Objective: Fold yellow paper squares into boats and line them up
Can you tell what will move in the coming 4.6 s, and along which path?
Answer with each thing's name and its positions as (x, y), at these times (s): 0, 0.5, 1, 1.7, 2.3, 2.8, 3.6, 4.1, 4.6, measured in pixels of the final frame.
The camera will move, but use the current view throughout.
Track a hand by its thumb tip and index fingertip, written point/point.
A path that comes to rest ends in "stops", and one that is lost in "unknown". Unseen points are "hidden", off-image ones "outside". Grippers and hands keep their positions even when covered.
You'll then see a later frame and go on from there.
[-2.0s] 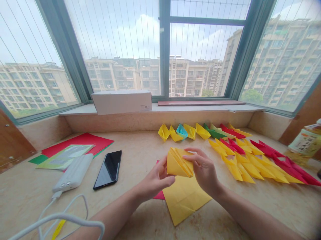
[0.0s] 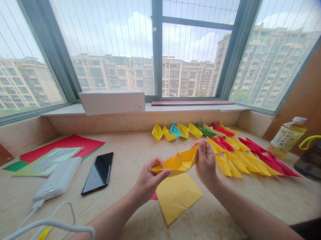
yellow paper boat: (177, 163) (178, 161) (174, 163) (175, 164) (173, 165) (175, 163) (174, 171) (176, 176) (176, 176)
left hand: (172, 170)/(163, 172) (166, 171)/(175, 163) (173, 179)/(171, 171) (168, 171)/(172, 170) (170, 174)/(170, 173) (174, 174)/(171, 183) (176, 175)/(175, 186) (180, 184)/(172, 199) (177, 180)/(176, 191)
right hand: (201, 143)/(196, 146) (198, 147)/(194, 148) (192, 154)/(188, 156) (197, 154)/(193, 154) (172, 167)/(173, 166) (172, 167)/(172, 170) (176, 170)/(175, 185) (184, 164)/(183, 181) (178, 166)/(181, 180)

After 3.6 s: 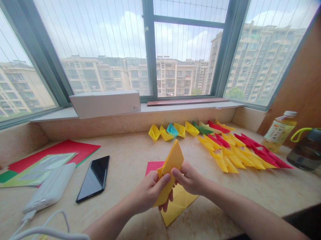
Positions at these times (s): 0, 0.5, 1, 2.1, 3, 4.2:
yellow paper boat: (170, 172) (173, 177) (172, 177) (138, 147) (143, 134) (145, 138)
left hand: (172, 175)/(173, 187) (177, 185)/(170, 200) (175, 181)/(174, 191) (136, 156)/(137, 143) (140, 137)/(137, 136) (109, 168)/(98, 166)
right hand: (173, 171)/(173, 186) (180, 165)/(180, 181) (174, 167)/(179, 180) (170, 166)/(164, 157) (171, 166)/(167, 169) (173, 171)/(167, 170)

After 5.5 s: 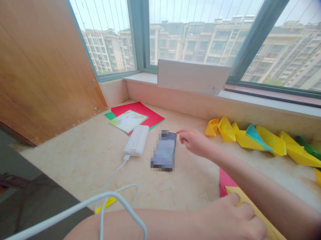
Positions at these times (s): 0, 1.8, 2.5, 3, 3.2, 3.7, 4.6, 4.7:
yellow paper square: (256, 213) (253, 208) (253, 184) (287, 164) (253, 167) (289, 166) (271, 194) (269, 197)
red paper square: (226, 182) (226, 182) outside outside hidden hidden hidden hidden
left hand: outside (250, 225)/(231, 208) (260, 186)/(259, 178) (274, 185)/(253, 154) (278, 188)/(266, 177) (244, 162)/(225, 133) (273, 177)/(257, 165) (272, 175)/(255, 161)
right hand: (185, 140)/(184, 146) outside/(253, 201) (274, 206)/(256, 191) (307, 194)/(282, 189) (282, 208)/(262, 189) outside/(317, 172) (316, 193)/(299, 183) (311, 196)/(300, 192)

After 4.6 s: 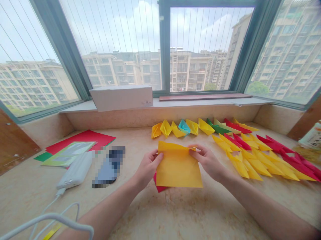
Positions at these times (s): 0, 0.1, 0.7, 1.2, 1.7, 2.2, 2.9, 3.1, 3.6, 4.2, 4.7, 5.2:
yellow paper square: (178, 165) (178, 167) (179, 164) (177, 161) (176, 160) (175, 162) (174, 143) (174, 145) (178, 155) (175, 163) (173, 165) (175, 157)
left hand: (167, 153)/(169, 149) (166, 153)/(167, 148) (164, 152)/(161, 143) (161, 154)/(168, 153) (165, 155)/(166, 148) (163, 155)/(164, 156) (163, 150)/(159, 149) (165, 153)/(157, 144) (171, 160)/(171, 154) (166, 156)/(168, 154) (169, 155)/(167, 154) (169, 156)/(165, 155)
right hand: (189, 152)/(186, 150) (189, 155)/(187, 156) (191, 148)/(193, 141) (191, 149)/(188, 146) (188, 151)/(186, 145) (188, 151)/(188, 153) (190, 152)/(189, 142) (187, 153)/(191, 136) (186, 155)/(179, 149) (187, 168)/(176, 164) (185, 179)/(174, 165) (186, 156)/(186, 148)

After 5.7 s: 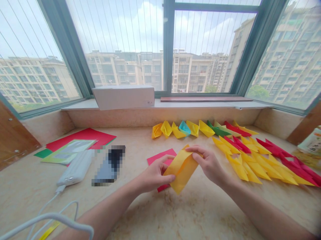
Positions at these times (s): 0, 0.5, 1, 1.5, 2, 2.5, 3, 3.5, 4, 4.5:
yellow paper square: (181, 169) (176, 174) (179, 176) (176, 183) (180, 182) (177, 183) (177, 180) (179, 174) (179, 178) (177, 161)
left hand: (180, 179)/(180, 164) (167, 158)/(186, 174) (183, 181)/(187, 181) (187, 177)/(185, 179) (184, 170)/(184, 177) (177, 162)/(180, 175) (177, 162)/(181, 168) (180, 168)/(182, 168) (178, 164)/(176, 166) (172, 159)/(168, 154)
right hand: (192, 154)/(186, 152) (185, 157)/(179, 155) (186, 157)/(182, 146) (182, 162)/(182, 147) (179, 164)/(178, 163) (182, 171)/(173, 163) (180, 168)/(174, 162) (182, 160)/(178, 159) (179, 164)/(181, 169) (183, 157)/(183, 157)

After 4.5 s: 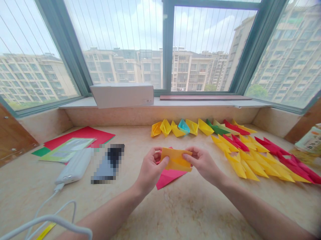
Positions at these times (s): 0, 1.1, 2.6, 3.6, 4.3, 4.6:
yellow paper square: (177, 159) (176, 168) (178, 161) (177, 159) (175, 165) (174, 166)
left hand: (172, 157)/(167, 152) (181, 166)/(178, 164) (177, 158)/(176, 156) (174, 159)/(175, 152) (178, 165)/(169, 147) (177, 164)/(174, 151)
right hand: (182, 155)/(183, 155) (180, 162)/(175, 157) (183, 157)/(178, 152) (185, 155)/(180, 152) (187, 151)/(186, 167) (186, 153)/(183, 152)

